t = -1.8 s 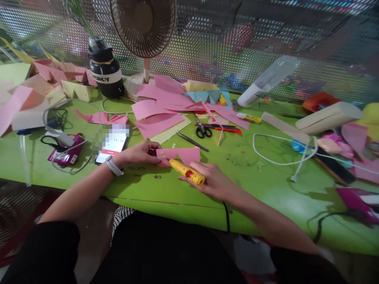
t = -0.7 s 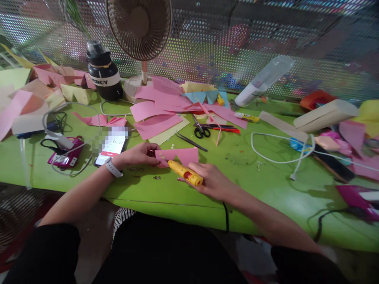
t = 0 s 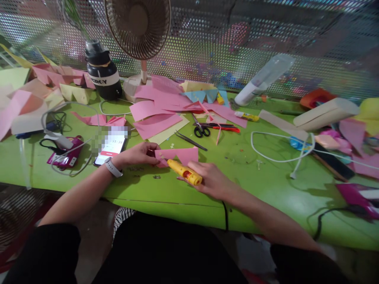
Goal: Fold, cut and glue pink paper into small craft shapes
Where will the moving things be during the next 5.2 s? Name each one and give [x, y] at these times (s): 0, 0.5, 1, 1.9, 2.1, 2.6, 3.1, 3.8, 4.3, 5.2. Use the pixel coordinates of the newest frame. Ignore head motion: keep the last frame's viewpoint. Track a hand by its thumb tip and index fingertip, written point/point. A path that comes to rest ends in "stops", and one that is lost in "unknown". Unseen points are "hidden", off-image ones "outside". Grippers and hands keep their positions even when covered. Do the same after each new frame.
yellow hot glue gun: [185, 173] [186, 173] [191, 170] [226, 148] [228, 141] stops
metal tweezers: [191, 141] [191, 141] [191, 141] [191, 141] [187, 138] [200, 123] [190, 142] [205, 127] [191, 138] [186, 143]
right hand: [185, 179]/[189, 177] [186, 180]/[187, 177] [184, 177]/[192, 177] [210, 141]/[210, 136] [194, 144]/[195, 141] [204, 133]/[201, 126] [192, 142]/[193, 146] [210, 133]/[207, 142] [194, 140]/[192, 143] [190, 146]/[190, 148]

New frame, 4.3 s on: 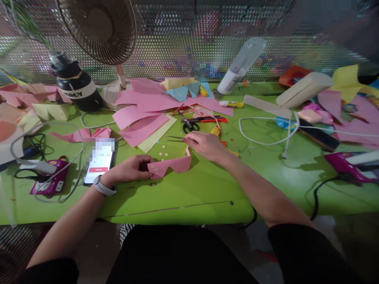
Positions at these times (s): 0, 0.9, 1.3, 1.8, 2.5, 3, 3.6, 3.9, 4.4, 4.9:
metal tweezers: [179, 140] [176, 146] [176, 146] [175, 147] [176, 148] [178, 153] [178, 154] [183, 145] [174, 172] [174, 173]
right hand: [183, 140]/[183, 143] [181, 147]/[181, 149] [180, 148]/[183, 150] [180, 149]/[183, 150] [181, 149]/[185, 151] [184, 152]/[186, 153] [183, 154]/[189, 156] [192, 146]/[192, 148] [184, 172]/[189, 170] [184, 174]/[190, 172]

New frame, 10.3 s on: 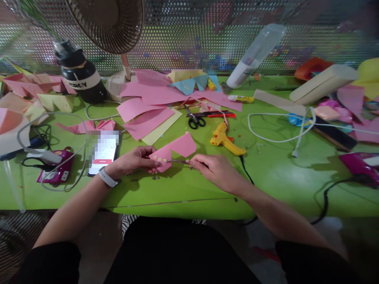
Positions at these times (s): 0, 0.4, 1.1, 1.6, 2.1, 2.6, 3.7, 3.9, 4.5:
pink paper glasses: [173, 150] [173, 150] [174, 149] [174, 148] [171, 149] [169, 160] [164, 166] stops
metal tweezers: [182, 162] [181, 162] [181, 162] [180, 161] [201, 137] [188, 149] [194, 134] [190, 131] [118, 131]
left hand: [163, 166]/[162, 162] [163, 166]/[162, 162] [162, 167]/[161, 165] [162, 166]/[161, 165] [161, 163]/[155, 164] [162, 161]/[155, 161] [81, 110]/[91, 108] [52, 101]/[61, 100] [68, 128]/[73, 125]
right hand: [188, 162]/[192, 169] [188, 163]/[193, 170] [185, 162]/[190, 171] [185, 162]/[191, 171] [209, 143]/[204, 148] [185, 158]/[190, 158] [202, 139]/[197, 145] [196, 140]/[192, 140] [124, 132]/[128, 132]

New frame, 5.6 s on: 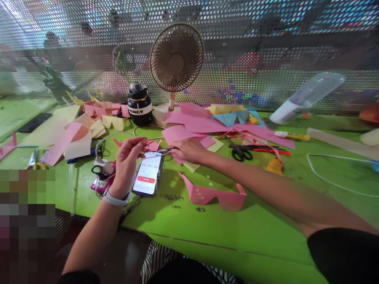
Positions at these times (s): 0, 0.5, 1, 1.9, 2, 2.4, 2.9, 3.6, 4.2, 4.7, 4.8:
pink paper glasses: [214, 195] [214, 195] [214, 195] [220, 190] [220, 192] [223, 194] stops
yellow hot glue gun: [275, 167] [275, 167] [275, 167] [275, 167] [280, 172] [291, 174] [290, 199] [273, 208] [268, 207] stops
metal tweezers: [166, 150] [173, 146] [235, 166] [244, 170] stops
left hand: [144, 144]/[145, 140] [146, 144]/[146, 140] [157, 145]/[157, 142] [210, 200]/[212, 173] [214, 206]/[219, 178] [218, 206]/[223, 177] [222, 176]/[221, 183] [217, 175]/[223, 180] [225, 186]/[227, 185] [222, 189]/[226, 186] [222, 190]/[225, 186]
right hand: [171, 151]/[170, 149] [177, 147]/[177, 146] [240, 169]/[242, 173] [291, 175]/[286, 158] [293, 187]/[291, 177] [300, 186]/[303, 176] [301, 229]/[294, 209] [283, 238]/[286, 222] [277, 237]/[284, 224] [273, 236]/[281, 223] [273, 235]/[282, 222]

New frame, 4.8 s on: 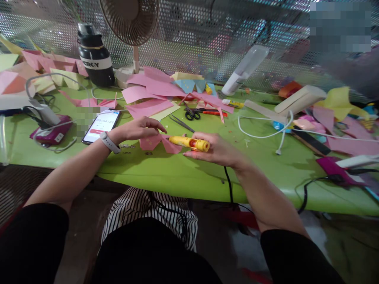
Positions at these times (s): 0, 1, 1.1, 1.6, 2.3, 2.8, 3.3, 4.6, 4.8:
yellow hot glue gun: [190, 143] [187, 145] [187, 145] [188, 146] [187, 147] [188, 148] [205, 132] [208, 130] hidden
metal tweezers: [182, 123] [182, 123] [182, 123] [182, 123] [182, 123] [182, 123] [182, 123] [192, 110] [196, 115]
right hand: [185, 157]/[195, 150] [182, 160]/[194, 152] [182, 160]/[194, 152] [181, 160]/[194, 151] [182, 161]/[193, 152] [182, 162]/[194, 152] [197, 150]/[206, 140] [189, 110]/[188, 112] [188, 107]/[187, 115]

